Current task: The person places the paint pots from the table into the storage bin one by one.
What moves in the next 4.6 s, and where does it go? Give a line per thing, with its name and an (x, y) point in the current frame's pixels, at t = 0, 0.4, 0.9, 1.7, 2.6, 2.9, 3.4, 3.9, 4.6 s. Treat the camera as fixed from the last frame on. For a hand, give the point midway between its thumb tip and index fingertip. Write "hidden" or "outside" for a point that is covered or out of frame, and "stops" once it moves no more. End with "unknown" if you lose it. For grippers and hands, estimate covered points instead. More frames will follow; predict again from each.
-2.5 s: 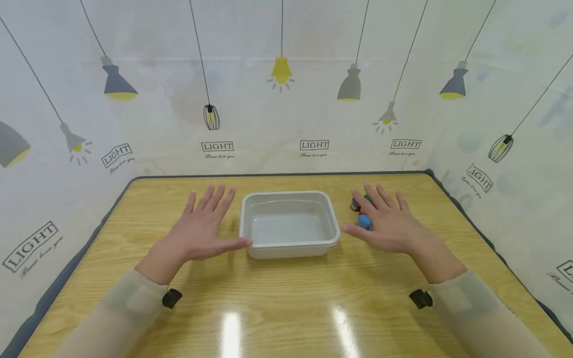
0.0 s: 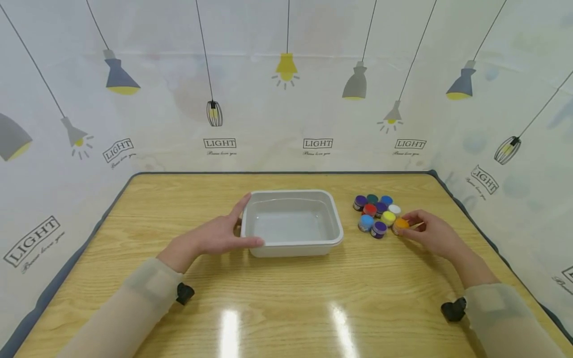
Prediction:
orange-lidded paint pot: (400, 227) (403, 223) (368, 208) (316, 201) (277, 209) (269, 212) (263, 217) stops
right hand: (394, 223) (394, 219) (363, 207) (316, 200) (277, 208) (270, 211) (265, 216) (262, 212) (260, 210)

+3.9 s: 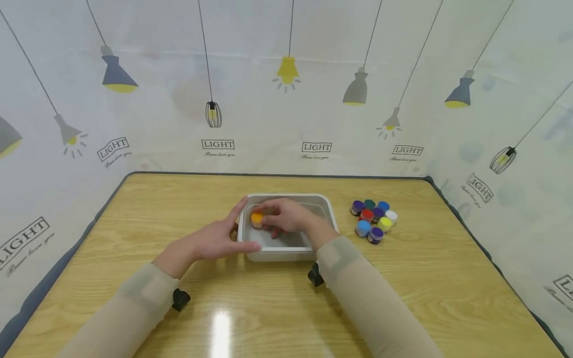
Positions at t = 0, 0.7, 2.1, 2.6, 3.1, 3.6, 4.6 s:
purple-lidded paint pot: (375, 236) (375, 236) (375, 236) (375, 236) (376, 236) (377, 238) (367, 226)
right hand: (259, 215) (258, 213) (358, 216) (373, 227) (372, 231) (373, 232) (363, 222)

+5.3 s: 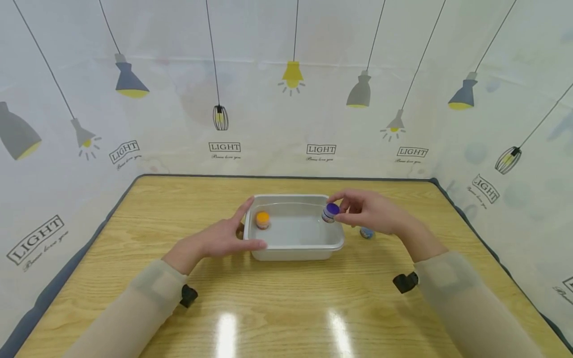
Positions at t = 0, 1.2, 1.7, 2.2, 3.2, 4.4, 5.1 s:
purple-lidded paint pot: (330, 212) (273, 223) (265, 225) (263, 230) stops
right hand: (330, 211) (275, 220) (266, 222) (265, 226) (265, 225) (333, 211) (369, 226)

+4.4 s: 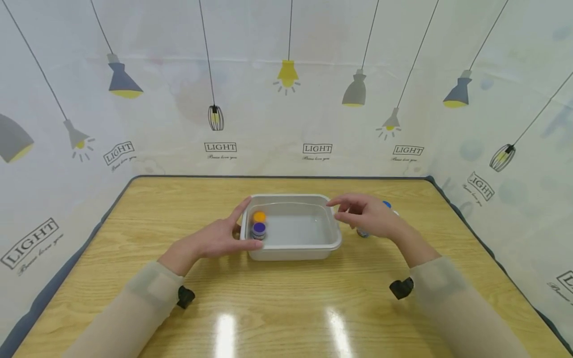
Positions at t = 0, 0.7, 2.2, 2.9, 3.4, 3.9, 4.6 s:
light blue-lidded paint pot: (363, 233) (363, 233) (364, 229) (362, 221) (335, 215) (297, 224) (265, 234)
right hand: (330, 210) (365, 225) (359, 226) (358, 218) (332, 215) (296, 222) (264, 233)

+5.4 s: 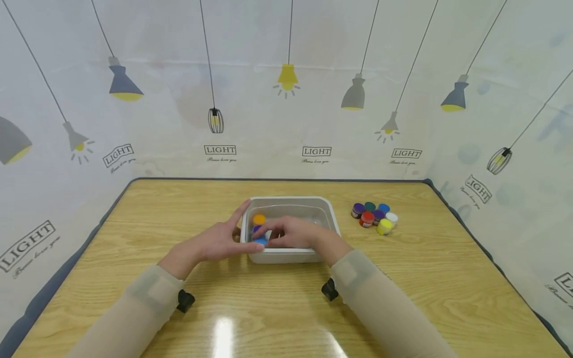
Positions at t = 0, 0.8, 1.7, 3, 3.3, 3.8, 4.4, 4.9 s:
right hand: (261, 240) (261, 238) (293, 218) (385, 222) (384, 221) (383, 221) (382, 226) (377, 229)

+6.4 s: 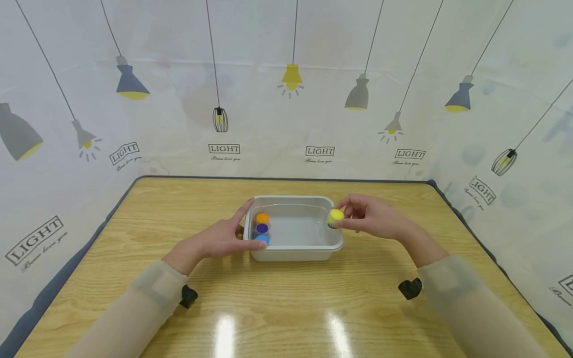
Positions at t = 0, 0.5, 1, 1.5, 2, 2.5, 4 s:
yellow-lidded paint pot: (335, 218) (300, 215) (281, 219) (278, 221) stops
right hand: (334, 219) (301, 215) (282, 218) (279, 220) (277, 217) (276, 217) (377, 216)

